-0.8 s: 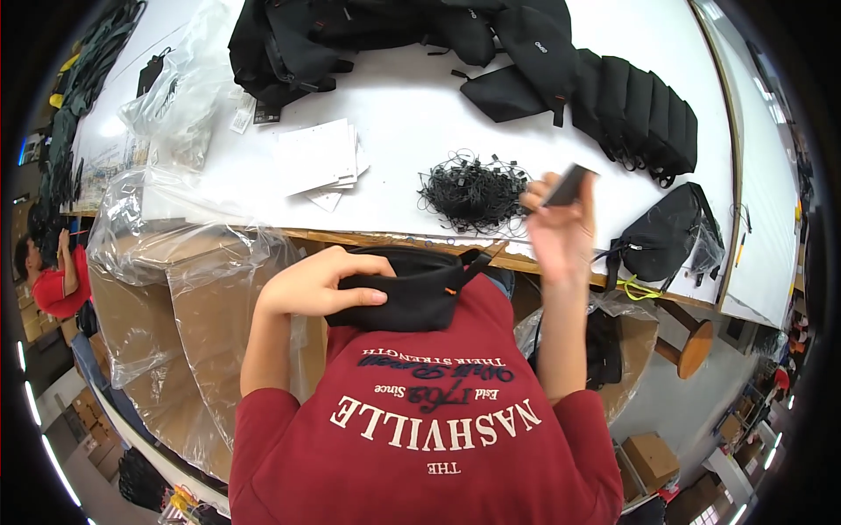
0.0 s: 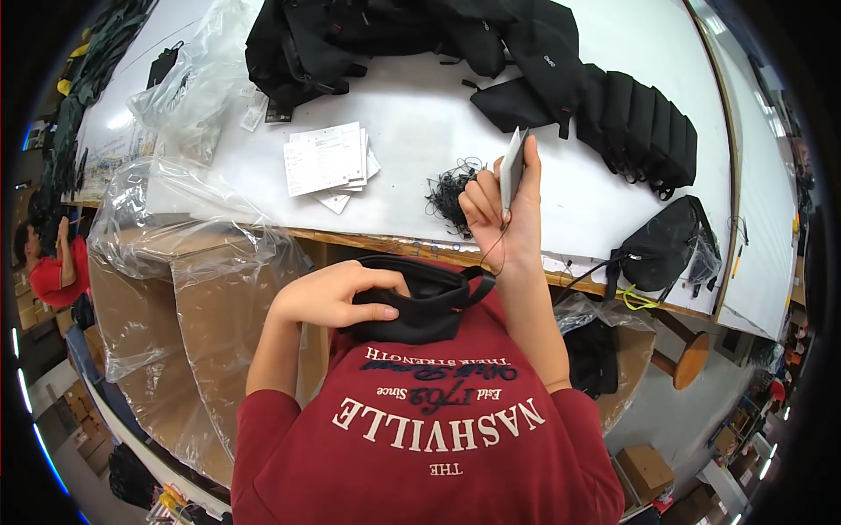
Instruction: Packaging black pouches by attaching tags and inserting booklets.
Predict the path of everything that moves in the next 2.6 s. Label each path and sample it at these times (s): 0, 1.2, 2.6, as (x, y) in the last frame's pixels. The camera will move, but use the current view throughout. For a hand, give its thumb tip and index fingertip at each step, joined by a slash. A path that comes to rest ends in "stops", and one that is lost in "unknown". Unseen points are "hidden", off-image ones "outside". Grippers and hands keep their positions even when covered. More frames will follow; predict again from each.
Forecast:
black zippered pouch: (414, 299) (433, 294) (440, 218)
black and white hang tag with string: (513, 171) (498, 180) hidden
left hand: (395, 318)/(399, 304) (409, 308)/(403, 286) (381, 176)/(383, 162)
right hand: (537, 142)/(511, 187) (522, 149)/(494, 189) (465, 251)/(469, 235)

